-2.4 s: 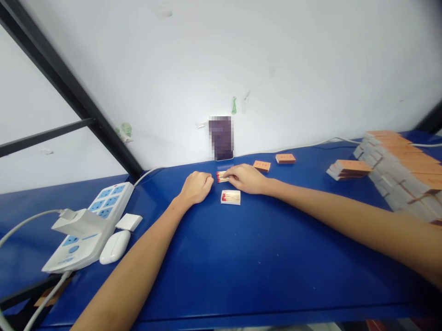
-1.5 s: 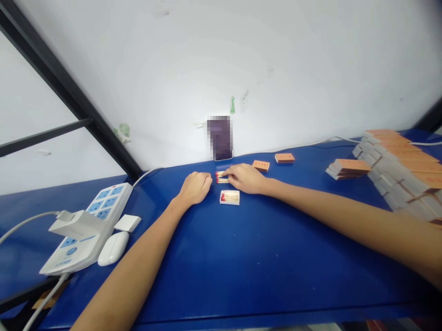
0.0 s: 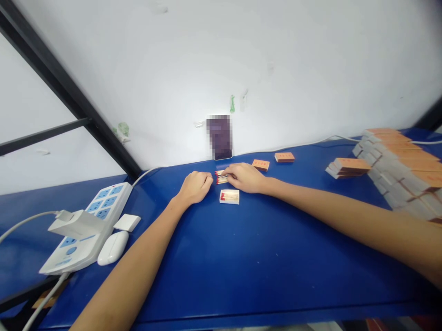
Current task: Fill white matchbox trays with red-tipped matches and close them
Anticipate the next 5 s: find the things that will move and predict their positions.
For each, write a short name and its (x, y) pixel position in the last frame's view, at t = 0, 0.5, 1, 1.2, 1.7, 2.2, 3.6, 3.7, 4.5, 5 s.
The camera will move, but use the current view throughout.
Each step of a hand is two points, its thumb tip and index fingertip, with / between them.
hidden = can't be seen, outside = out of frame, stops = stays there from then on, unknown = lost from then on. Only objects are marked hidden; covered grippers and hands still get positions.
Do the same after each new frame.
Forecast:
bunch of red-tipped matches: (222, 180) (223, 180) (222, 181) (222, 181) (222, 180) (221, 179) (221, 177) (222, 177) (229, 193) (229, 194)
left hand: (211, 177)/(208, 188) (211, 178)/(207, 190) (210, 178)/(208, 188) (216, 180)/(219, 177) (222, 181)/(223, 179) (222, 181)/(220, 183) (221, 179)/(218, 181) (221, 179)/(219, 182) (231, 195)/(226, 198) (226, 198)/(226, 197)
right hand: (228, 176)/(221, 175) (228, 176)/(221, 175) (223, 179)/(224, 181) (223, 182)/(224, 182) (224, 181)/(223, 184) (223, 180)/(225, 181) (225, 180)/(228, 182) (226, 179)/(228, 182) (234, 195)/(241, 199) (235, 198)/(247, 197)

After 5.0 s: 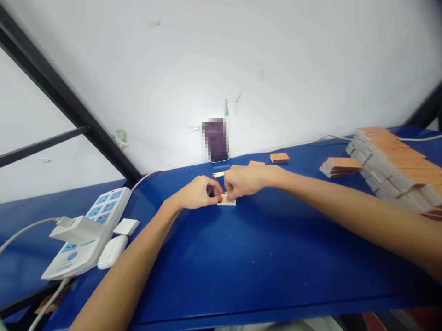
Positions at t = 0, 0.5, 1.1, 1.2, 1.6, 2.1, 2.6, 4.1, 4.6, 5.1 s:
left hand: (222, 200)/(222, 200) (222, 202)/(220, 202) (224, 199)/(220, 197) (224, 200)/(218, 198) (224, 195)/(217, 198) (226, 197)/(224, 194) (220, 191)/(222, 191) (207, 183)/(214, 176) stops
right hand: (231, 200)/(243, 199) (232, 197)/(237, 199) (234, 197)/(239, 198) (231, 198)/(237, 198) (232, 195)/(234, 196) (232, 196)/(234, 198) (233, 195)/(229, 196) (227, 179)/(217, 179) stops

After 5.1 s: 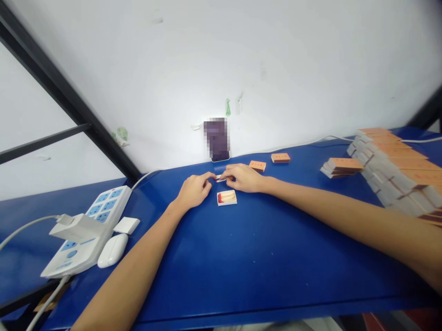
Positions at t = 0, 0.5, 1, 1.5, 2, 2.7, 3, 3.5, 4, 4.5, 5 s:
left hand: (208, 182)/(216, 179) (208, 183)/(216, 179) (208, 182)/(214, 179) (208, 182)/(214, 178) (208, 182)/(214, 179) (208, 181)/(214, 175) (209, 182)/(214, 176) (217, 182)/(216, 181) stops

